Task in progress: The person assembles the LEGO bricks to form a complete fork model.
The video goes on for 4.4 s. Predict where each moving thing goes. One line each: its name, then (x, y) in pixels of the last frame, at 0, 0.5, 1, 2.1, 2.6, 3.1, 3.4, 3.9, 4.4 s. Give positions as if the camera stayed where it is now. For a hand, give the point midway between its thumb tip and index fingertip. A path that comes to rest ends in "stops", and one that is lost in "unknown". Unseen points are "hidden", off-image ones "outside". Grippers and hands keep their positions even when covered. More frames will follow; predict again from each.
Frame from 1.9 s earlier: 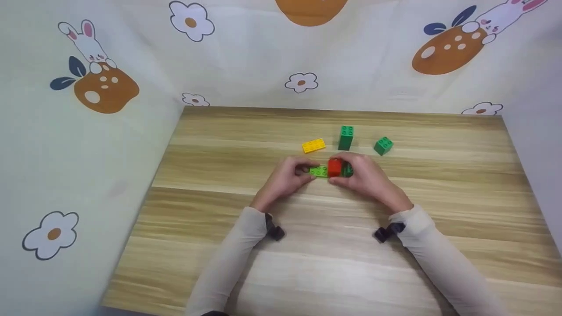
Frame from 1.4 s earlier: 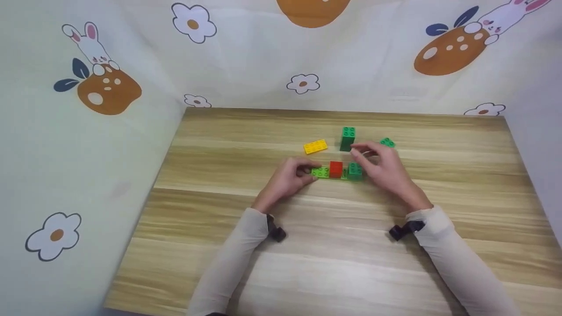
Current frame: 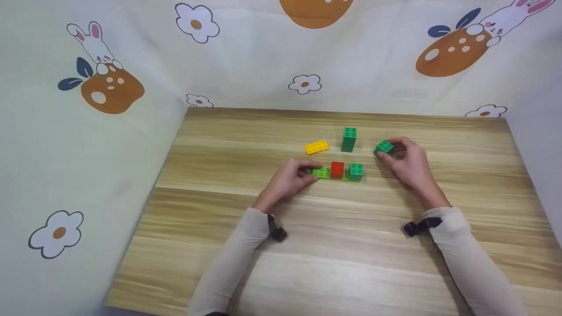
small green LEGO brick: (384, 148) (372, 152) (363, 151) (327, 160) (321, 166) stops
right hand: (379, 150) (368, 154) (357, 154) (322, 163) (315, 168) stops

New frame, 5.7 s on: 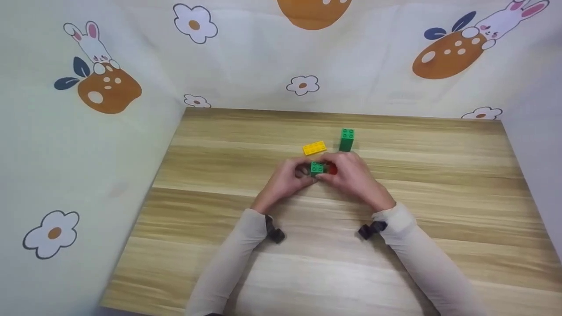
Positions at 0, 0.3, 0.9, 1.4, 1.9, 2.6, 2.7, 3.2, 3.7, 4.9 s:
left hand: (314, 175) (314, 175) (313, 176) (313, 176) (312, 176) (312, 165) (310, 160) (306, 150) (306, 153) (305, 162)
right hand: (312, 173) (312, 172) (312, 173) (316, 169) (345, 175) (347, 180) stops

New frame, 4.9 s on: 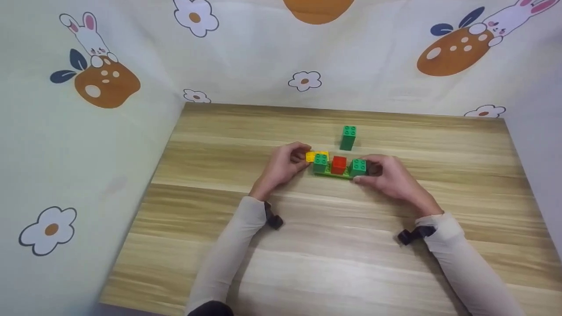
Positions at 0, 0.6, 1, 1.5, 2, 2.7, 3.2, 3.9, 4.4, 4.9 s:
lime LEGO plate with red and green bricks: (339, 167) (342, 163) (340, 163) (332, 160) (328, 159) stops
small green LEGO brick: (321, 163) (322, 158) (321, 158) (313, 155) (310, 157) (308, 158) (308, 157) (308, 159) (305, 159) (306, 154)
flat yellow LEGO plate: (316, 155) (328, 171) (328, 169) stops
left hand: (306, 159) (315, 168) (316, 165) (310, 163) (305, 164) (303, 166) (305, 165) (303, 168) (302, 168) (302, 162)
right hand: (351, 175) (356, 171) (355, 170) (348, 165) (346, 163) (343, 165) stops

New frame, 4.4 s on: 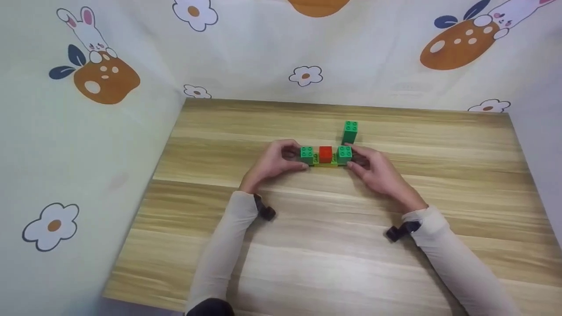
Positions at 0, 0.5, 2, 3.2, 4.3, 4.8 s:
lime LEGO plate with red and green bricks: (326, 157) (326, 155) (329, 160) (331, 160) (343, 168) (344, 168)
small green LEGO brick: (306, 154) (307, 150) (310, 156) (312, 157) (323, 166) (324, 166)
flat yellow LEGO plate: (325, 166) (325, 164) (328, 168) (330, 169) (342, 177) (343, 177)
left hand: (303, 163) (303, 158) (305, 164) (308, 164) (317, 149) (335, 131)
right hand: (342, 158) (342, 160) (342, 167) (346, 172) (356, 176) (357, 175)

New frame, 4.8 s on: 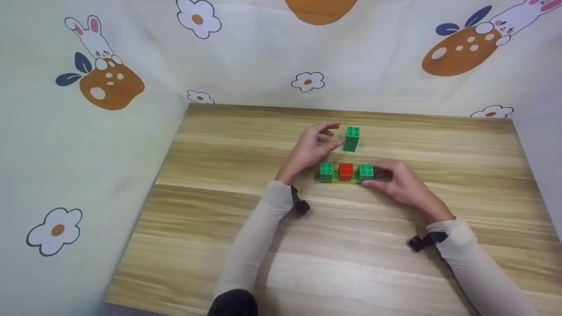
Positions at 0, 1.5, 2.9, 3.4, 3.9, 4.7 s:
lime LEGO plate with red and green bricks: (346, 174) (357, 159) (353, 138) (351, 143) stops
small green LEGO brick: (326, 171) (337, 155) (331, 133) (328, 138) stops
flat yellow LEGO plate: (345, 183) (354, 169) (352, 148) (349, 154) stops
tall green LEGO brick stack: (351, 139) (338, 140) (346, 161) (346, 165) stops
left hand: (337, 136) (331, 142) (335, 152) (324, 144) (326, 148) (326, 149)
right hand: (359, 181) (373, 168) (372, 145) (368, 150) (369, 154) (367, 155)

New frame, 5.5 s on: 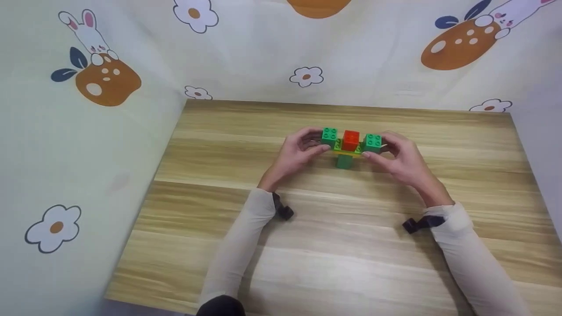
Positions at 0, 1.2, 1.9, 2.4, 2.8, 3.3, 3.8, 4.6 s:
lime LEGO plate with red and green bricks: (350, 143) (349, 144) (350, 142) (346, 138) (344, 138) (343, 140) (341, 139) (338, 143)
tall green LEGO brick stack: (345, 162) (345, 162) (346, 161) (341, 164) (341, 168) (342, 169) (341, 168) (336, 170)

